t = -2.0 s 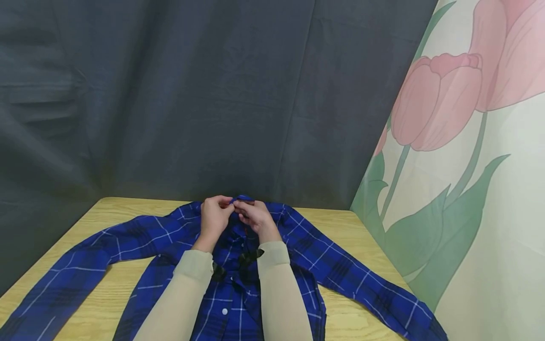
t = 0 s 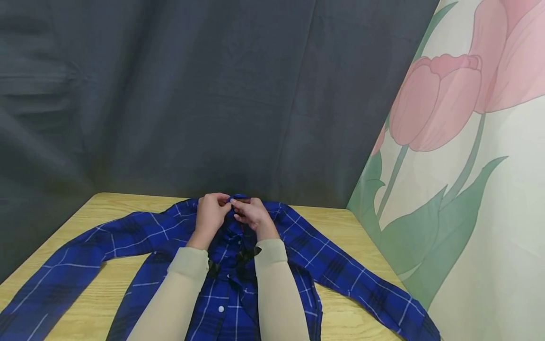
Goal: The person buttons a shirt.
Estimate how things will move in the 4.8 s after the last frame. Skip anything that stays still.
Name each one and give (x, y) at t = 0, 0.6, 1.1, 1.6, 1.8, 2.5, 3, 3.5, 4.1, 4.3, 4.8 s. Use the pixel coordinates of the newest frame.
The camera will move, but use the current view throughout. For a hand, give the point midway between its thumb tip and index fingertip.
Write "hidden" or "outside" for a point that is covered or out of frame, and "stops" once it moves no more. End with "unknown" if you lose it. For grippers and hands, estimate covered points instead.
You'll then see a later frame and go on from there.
left hand: (236, 199) (235, 199) (230, 202) (240, 230) (242, 231) (248, 221) (246, 224) (243, 217) (241, 215) stops

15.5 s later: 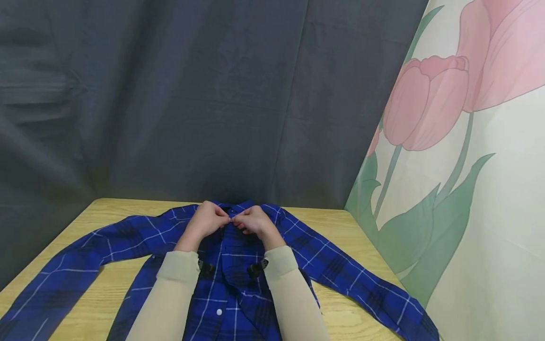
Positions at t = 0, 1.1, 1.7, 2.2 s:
left hand: (235, 220) (230, 236) (202, 231) (201, 232)
right hand: (239, 221) (238, 233) (267, 233) (261, 231)

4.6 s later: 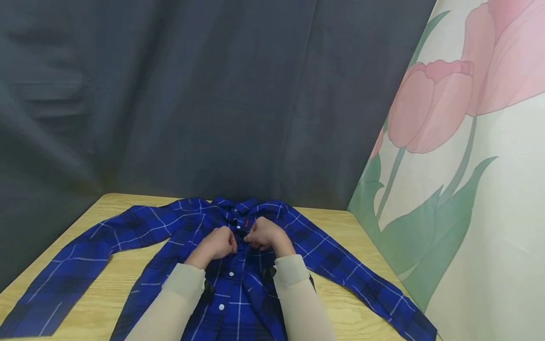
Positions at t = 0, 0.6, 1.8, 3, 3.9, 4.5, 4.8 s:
left hand: (240, 250) (237, 242) (237, 239) (236, 230) stops
right hand: (255, 243) (247, 244) (240, 240) (240, 230) (241, 237) stops

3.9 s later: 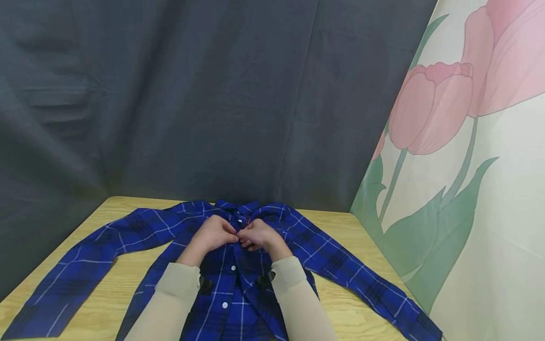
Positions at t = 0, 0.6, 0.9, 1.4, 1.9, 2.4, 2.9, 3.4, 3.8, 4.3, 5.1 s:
left hand: (243, 238) (241, 238) (240, 236) (239, 242) (235, 246) (226, 264) (232, 266) (241, 276) (239, 275) (238, 251) (239, 252)
right hand: (244, 239) (246, 239) (246, 237) (247, 240) (250, 240) (247, 267) (262, 264) (268, 254) (265, 250) (254, 250) (247, 250)

